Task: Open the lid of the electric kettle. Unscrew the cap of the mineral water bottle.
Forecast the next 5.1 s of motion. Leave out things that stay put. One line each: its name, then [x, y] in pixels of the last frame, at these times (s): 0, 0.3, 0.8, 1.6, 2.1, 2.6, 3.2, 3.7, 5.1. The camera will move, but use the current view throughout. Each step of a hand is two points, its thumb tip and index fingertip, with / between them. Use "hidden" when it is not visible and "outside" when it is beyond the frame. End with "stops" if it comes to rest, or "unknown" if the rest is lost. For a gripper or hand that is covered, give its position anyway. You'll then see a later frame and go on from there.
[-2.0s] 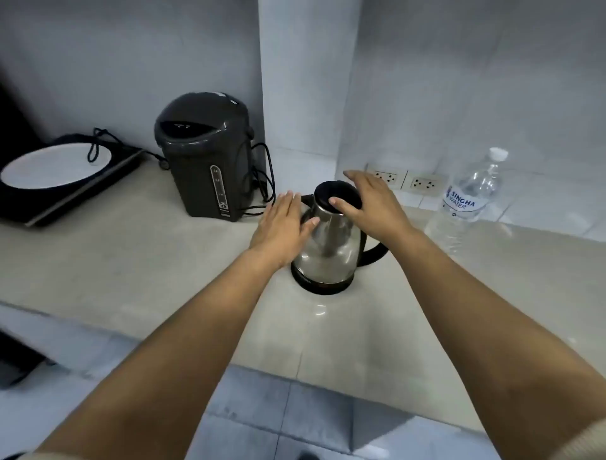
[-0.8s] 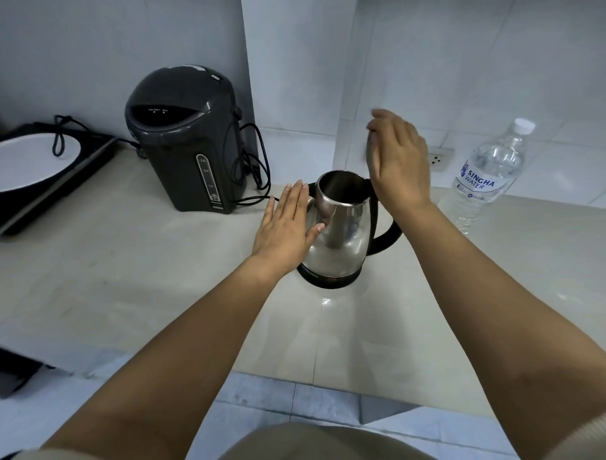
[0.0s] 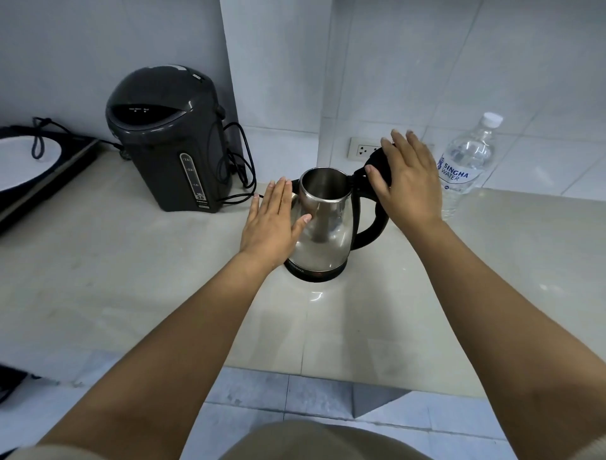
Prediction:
stainless steel electric kettle with black lid: [322, 228] [322, 228] [323, 226] [320, 226] [251, 285] [243, 275] [239, 271] [234, 272] [234, 272]
left hand: [305, 212]/[284, 179] [306, 210]/[285, 179] [308, 210]/[286, 178] [296, 217]/[271, 181] [215, 292]/[183, 255] [213, 283]/[179, 250] [216, 280]/[178, 247] [335, 318]/[318, 280] [469, 178]/[446, 153]
right hand: [373, 164]/[389, 140] [387, 176]/[426, 143] [375, 210]/[389, 195] [378, 203]/[386, 200] [311, 252]/[318, 244] [296, 242]/[304, 237] [296, 255]/[313, 227] [385, 286]/[401, 262] [483, 127]/[482, 128]

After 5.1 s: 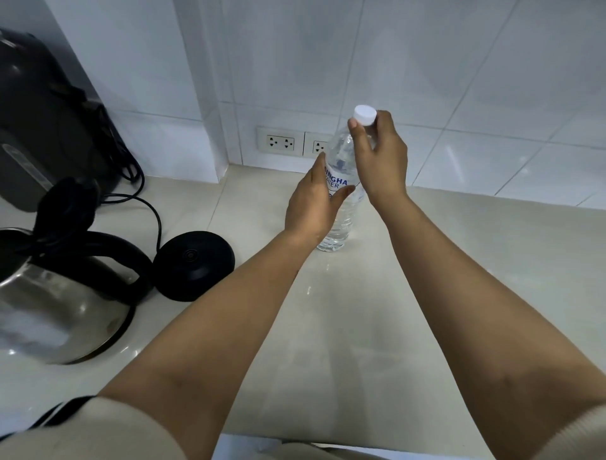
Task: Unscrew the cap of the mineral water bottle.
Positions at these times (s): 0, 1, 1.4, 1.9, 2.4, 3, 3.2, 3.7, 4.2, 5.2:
clear plastic Singha water bottle: [342, 188] [183, 317] [172, 329] [175, 319] [176, 316] [172, 317] [172, 318] [170, 322] [179, 316] [185, 308]
white bottle cap: [365, 115] [83, 282] [7, 330] [29, 301] [32, 296] [35, 291] [31, 295] [12, 304] [49, 280] [272, 329]
left hand: [350, 183]/[327, 151] [168, 332]/[127, 265] [182, 332]/[100, 248] [181, 318]/[114, 230] [175, 315]/[78, 236] [174, 321]/[85, 236] [174, 321]/[86, 236] [170, 329]/[80, 248] [169, 330]/[76, 260] [178, 336]/[106, 280]
right hand: [355, 120]/[362, 122] [116, 254]/[159, 247] [64, 262]/[155, 260] [82, 247]/[146, 238] [85, 233]/[141, 219] [78, 243]/[124, 227] [74, 255]/[111, 226] [38, 266]/[119, 226] [110, 228]/[132, 202] [283, 331]/[279, 318]

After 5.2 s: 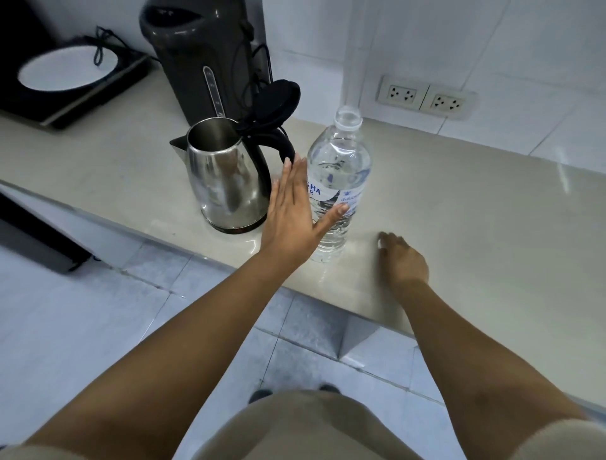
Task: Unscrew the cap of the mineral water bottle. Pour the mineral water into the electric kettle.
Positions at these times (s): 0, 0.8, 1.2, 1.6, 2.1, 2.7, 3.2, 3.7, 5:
clear plastic Singha water bottle: [334, 196] [334, 196] [333, 194] [295, 200] [179, 185] [147, 184] [119, 181] [108, 182] [102, 176]
left hand: [345, 201]/[299, 155] [343, 209]/[299, 162] [358, 225]/[298, 165] [328, 220]/[251, 162] [217, 208]/[142, 143] [168, 203]/[127, 128] [136, 201]/[120, 121] [127, 200]/[113, 122] [123, 197]/[113, 117]
right hand: [388, 247]/[383, 239] [337, 136]/[344, 121] [337, 129]/[340, 125] [293, 101]/[291, 104] [169, 78]/[175, 89] [247, 120]/[266, 85] [254, 113]/[269, 84] [255, 114]/[269, 84] [250, 117]/[266, 85]

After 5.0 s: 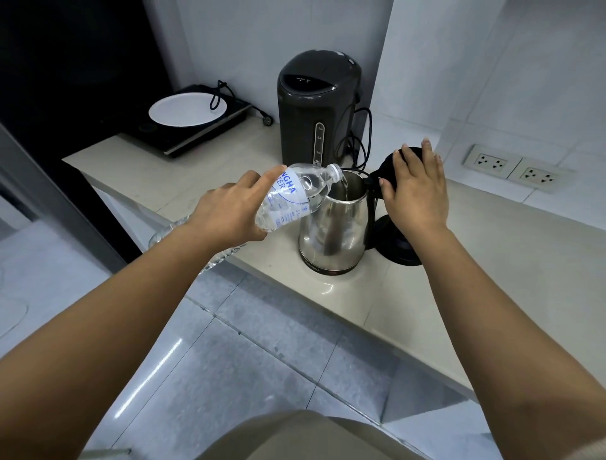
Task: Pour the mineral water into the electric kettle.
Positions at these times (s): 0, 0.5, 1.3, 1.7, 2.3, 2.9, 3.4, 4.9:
left hand: [266, 232]/[279, 165] [267, 232]/[279, 163] [269, 230]/[281, 160] [268, 229]/[282, 159] [267, 226]/[282, 157] stops

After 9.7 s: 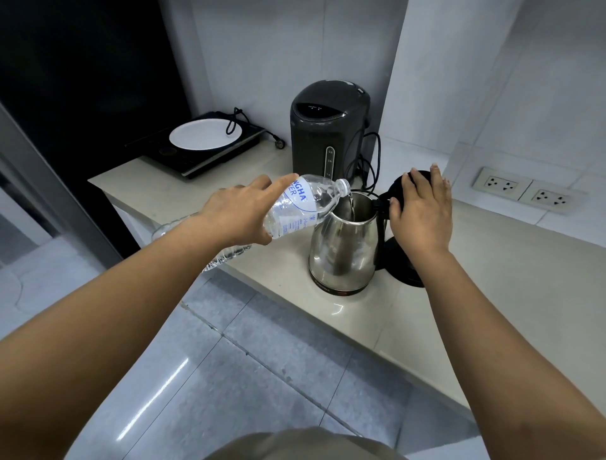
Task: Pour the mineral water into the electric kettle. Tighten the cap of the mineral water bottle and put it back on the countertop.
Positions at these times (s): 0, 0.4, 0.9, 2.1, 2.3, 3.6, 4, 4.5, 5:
clear plastic Singha water bottle: [262, 217] [261, 217] [262, 216] [321, 240] [348, 246] [485, 279] [472, 284] stops
white bottle cap: hidden hidden hidden hidden hidden [495, 339] [520, 311] [556, 205] [519, 214]
left hand: [269, 236]/[294, 170] [269, 237]/[293, 169] [270, 236]/[296, 170] [338, 262]/[319, 184] [364, 272]/[347, 189] [503, 316]/[459, 237] [491, 316]/[451, 237] [518, 280]/[480, 201] [516, 280]/[473, 201]
right hand: [397, 196]/[410, 176] [397, 196]/[410, 175] [397, 196]/[410, 175] [409, 203]/[421, 174] [435, 222]/[453, 193] [510, 356]/[503, 343] [520, 315]/[517, 301] [563, 210]/[553, 190] [539, 214]/[512, 194]

